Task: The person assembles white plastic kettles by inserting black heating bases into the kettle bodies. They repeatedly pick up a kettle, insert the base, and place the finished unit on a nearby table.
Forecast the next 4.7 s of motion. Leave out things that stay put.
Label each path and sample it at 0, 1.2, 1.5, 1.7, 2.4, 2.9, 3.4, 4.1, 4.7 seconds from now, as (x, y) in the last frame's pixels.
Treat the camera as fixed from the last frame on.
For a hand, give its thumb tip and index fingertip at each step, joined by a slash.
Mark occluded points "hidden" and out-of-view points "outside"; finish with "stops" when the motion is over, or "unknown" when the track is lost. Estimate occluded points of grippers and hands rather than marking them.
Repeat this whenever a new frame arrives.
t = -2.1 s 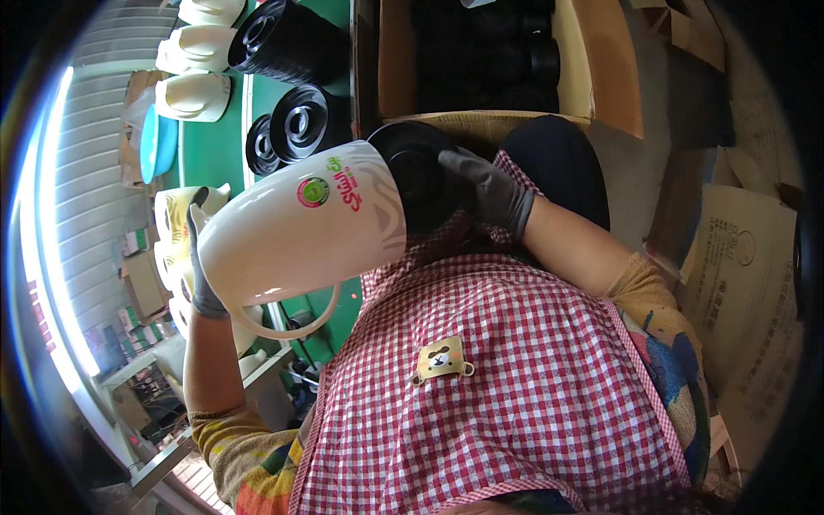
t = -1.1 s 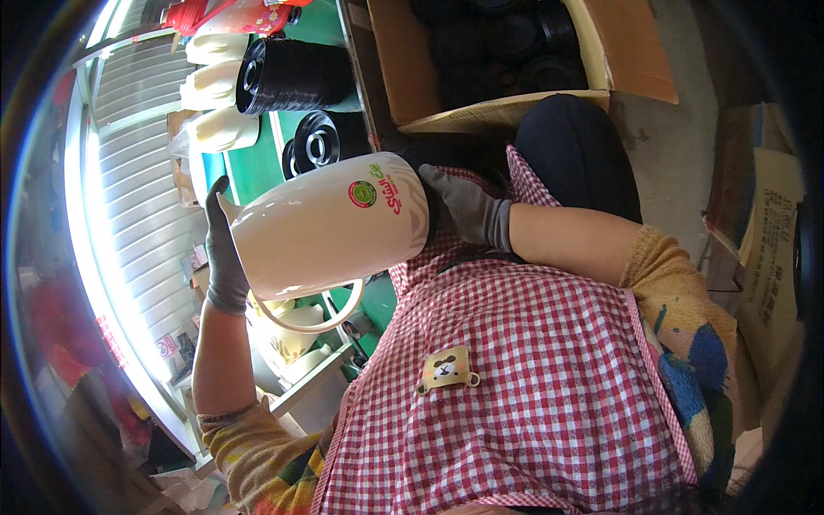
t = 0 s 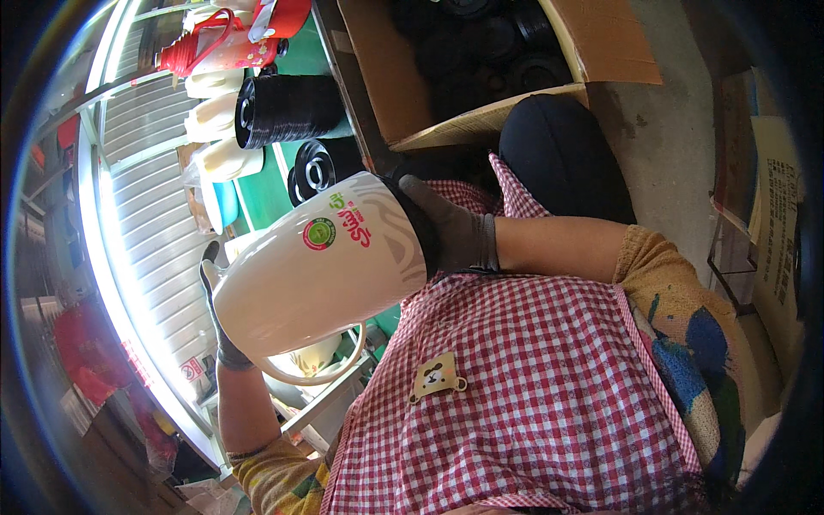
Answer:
white plastic kettle: (321, 267) (314, 254) (311, 256) (318, 263) (308, 225) (310, 239) (325, 238) (364, 277) (410, 304)
round black kettle base: (418, 224) (414, 203) (412, 198) (417, 201) (418, 154) (444, 172) (455, 155) (411, 209) (373, 257)
left hand: (205, 271)/(255, 247) (219, 261)/(203, 231) (219, 263)/(181, 239) (237, 276)/(180, 248) (209, 233)/(164, 210) (205, 237)/(157, 217) (183, 246)/(183, 221) (277, 276)/(233, 248) (338, 210)/(333, 169)
right hand: (405, 174)/(357, 214) (405, 169)/(357, 190) (408, 177)/(362, 196) (415, 181)/(362, 210) (408, 133)/(356, 142) (427, 183)/(373, 154) (423, 200)/(393, 158) (460, 179)/(402, 178) (445, 306)/(398, 263)

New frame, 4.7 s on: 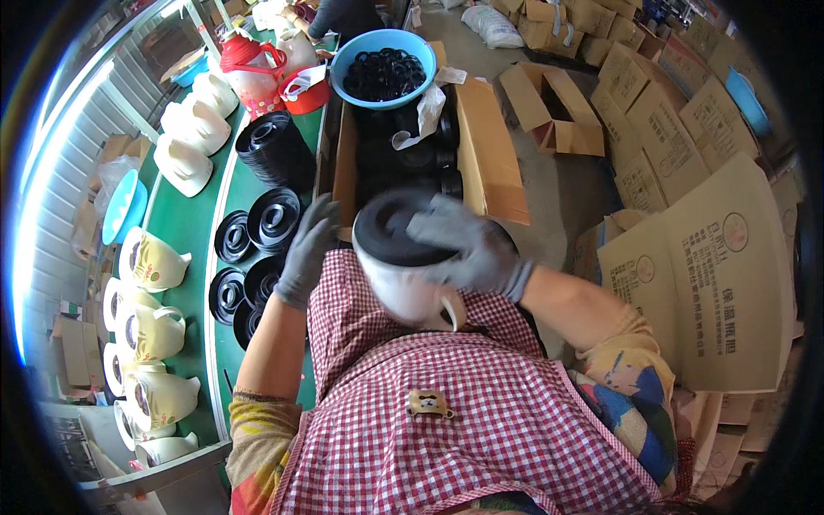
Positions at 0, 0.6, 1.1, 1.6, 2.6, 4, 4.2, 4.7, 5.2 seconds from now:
white plastic kettle: (406, 273) (405, 271) (407, 247) (399, 252) (411, 254) (163, 200) stops
white plastic kettle: (152, 261) (152, 261) (152, 261) (152, 261) (152, 261) (152, 261) (152, 261) (153, 261) (163, 249)
round black kettle base: (399, 227) (413, 246) (415, 234) (403, 235) (415, 241) hidden hidden hidden hidden
left hand: (332, 223)/(333, 199) (424, 220)/(423, 223) (432, 218)/(423, 218) (415, 219)/(417, 215) (450, 221)/(435, 218) (168, 197)/(164, 204) (166, 193)/(160, 203) (154, 260)/(140, 253) (160, 284)/(151, 270)
right hand: (430, 277)/(421, 228) (390, 308)/(352, 282) (370, 289)/(341, 268) (405, 276)/(367, 253) (370, 287)/(338, 273) (384, 206)/(379, 198) (414, 213)/(410, 205) (413, 227)/(408, 216) (219, 212)/(222, 180)

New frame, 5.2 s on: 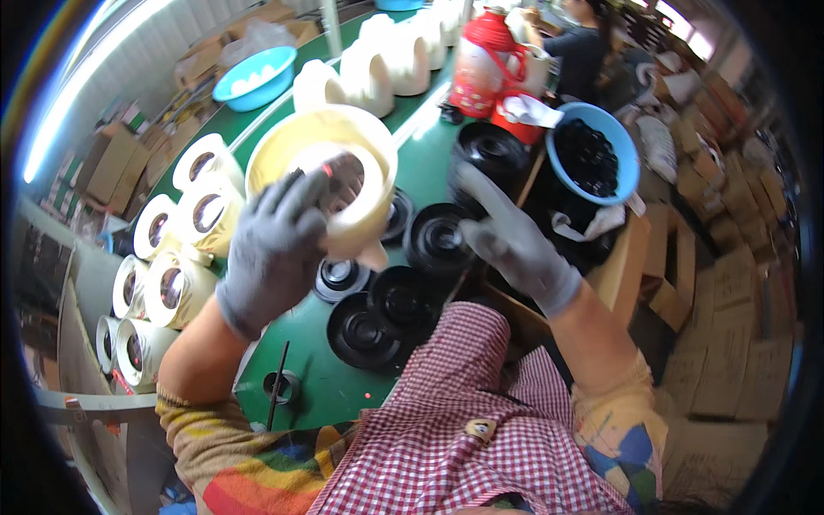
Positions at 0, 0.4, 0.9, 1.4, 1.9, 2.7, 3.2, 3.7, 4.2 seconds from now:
white plastic kettle: (324, 180) (502, 303) (467, 337) (372, 371) (341, 358) (362, 337) (377, 301) (375, 287) (372, 288)
round black kettle base: (440, 238) (440, 238) (440, 238) (440, 238) (441, 238) (517, 325) (490, 335) (473, 341) (467, 339)
left hand: (317, 241)/(320, 220) (401, 354)/(405, 318) (455, 347)/(468, 329) (394, 359)/(404, 342) (346, 359)/(352, 344) (381, 362)/(388, 345) (400, 308)/(404, 286) (419, 287)/(421, 265) (431, 278)/(430, 265)
right hand: (471, 240)/(471, 187) (572, 305)/(556, 280) (563, 369)/(543, 332) (482, 342)/(462, 314) (468, 229)/(472, 229) (556, 342)/(540, 327) (525, 365)/(509, 341) (515, 361)/(503, 341) (517, 351)/(495, 341)

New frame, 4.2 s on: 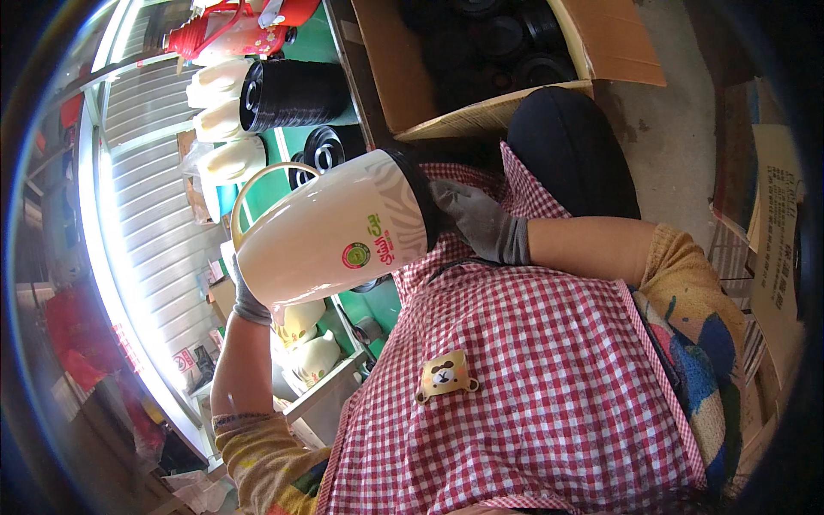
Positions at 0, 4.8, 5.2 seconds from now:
white plastic kettle: (332, 229) (401, 193) (476, 138)
left hand: (269, 240)/(279, 221) (301, 207)/(323, 176) (373, 218)/(383, 155)
right hand: (430, 185)/(408, 193) (499, 129)/(447, 128) (570, 54)/(517, 68)

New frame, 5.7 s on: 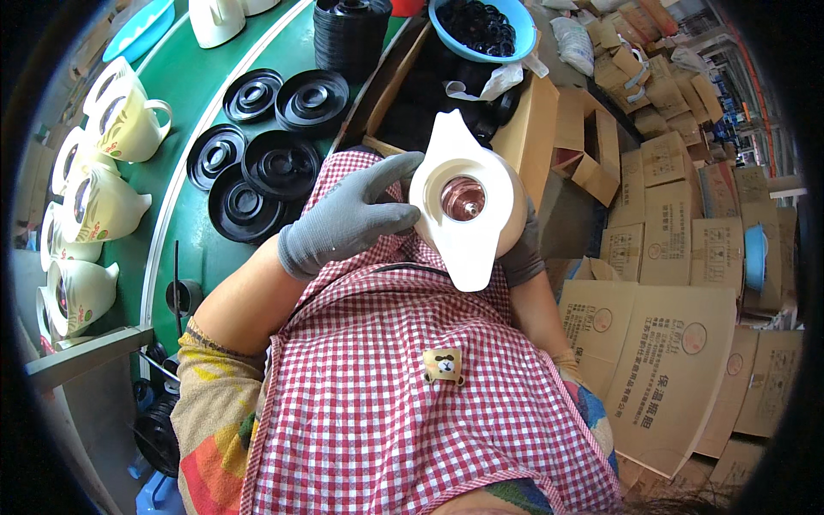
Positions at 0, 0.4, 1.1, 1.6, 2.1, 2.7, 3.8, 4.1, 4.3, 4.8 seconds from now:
white plastic kettle: (469, 201) (498, 183) (484, 210) (432, 228) (421, 234) (401, 236) (405, 239) (407, 244) (417, 238) (443, 205)
round black kettle base: hidden hidden hidden (457, 194) (444, 196) (423, 197) (424, 208) (420, 210) (439, 202) (536, 269)
left hand: (417, 216)/(428, 162) (422, 212)/(433, 158) (453, 216)/(432, 155) (404, 248)/(428, 158) (383, 146)/(393, 131) (461, 188)/(447, 182) (446, 186)/(468, 173) (464, 192)/(451, 186) (422, 151)/(416, 152) (338, 209)/(376, 222)
right hand: (480, 202)/(478, 167) (581, 162)/(549, 149) (559, 211)/(533, 189) (470, 267)/(462, 204) (457, 235)/(447, 189) (417, 230)/(389, 186) (455, 250)/(412, 198) (413, 231)/(393, 179) (441, 185)/(432, 176) (547, 248)/(538, 145)

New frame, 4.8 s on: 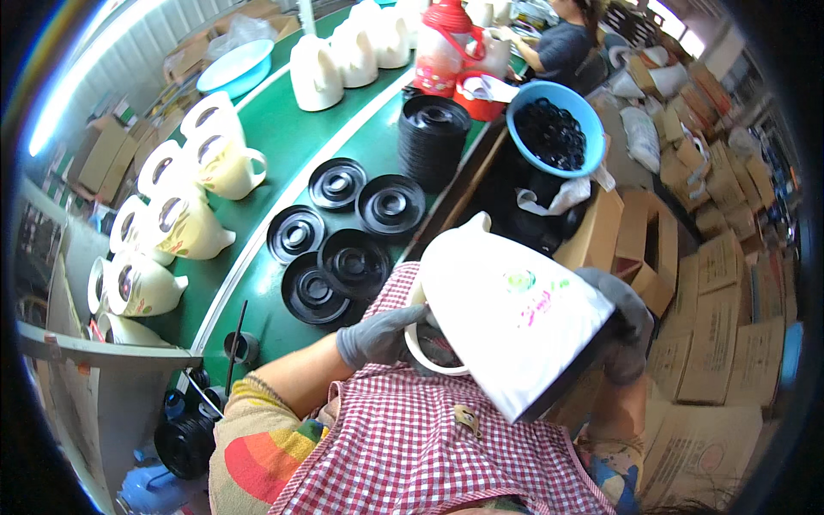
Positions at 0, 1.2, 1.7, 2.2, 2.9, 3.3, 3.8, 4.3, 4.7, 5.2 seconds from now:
white plastic kettle: (509, 315) (273, 100) stops
white plastic kettle: (227, 161) (223, 160) (230, 163) (465, 289) (372, 314) (245, 309) (293, 287) (322, 282) (338, 278) (310, 270)
round black kettle base: (390, 203) (390, 203) (390, 203) (390, 203) (390, 203) (388, 214) (441, 259) (432, 300) (425, 300) (396, 289)
left hand: (427, 306)/(452, 321) (224, 158)/(217, 144) (232, 206)/(233, 190) (324, 297)/(328, 275) (333, 279)/(364, 263) (244, 300)/(271, 279) (231, 279)/(264, 260) (240, 226)/(292, 248) (285, 227)/(299, 236) (252, 200)/(281, 212)
right hand: (586, 355)/(589, 283) (507, 305)/(504, 291) (364, 192)/(372, 159) (536, 264)/(521, 253) (434, 276)/(417, 252) (409, 208)/(428, 204) (477, 249)/(462, 241) (459, 312)/(442, 293) (439, 310)/(425, 287) (432, 293)/(401, 278)

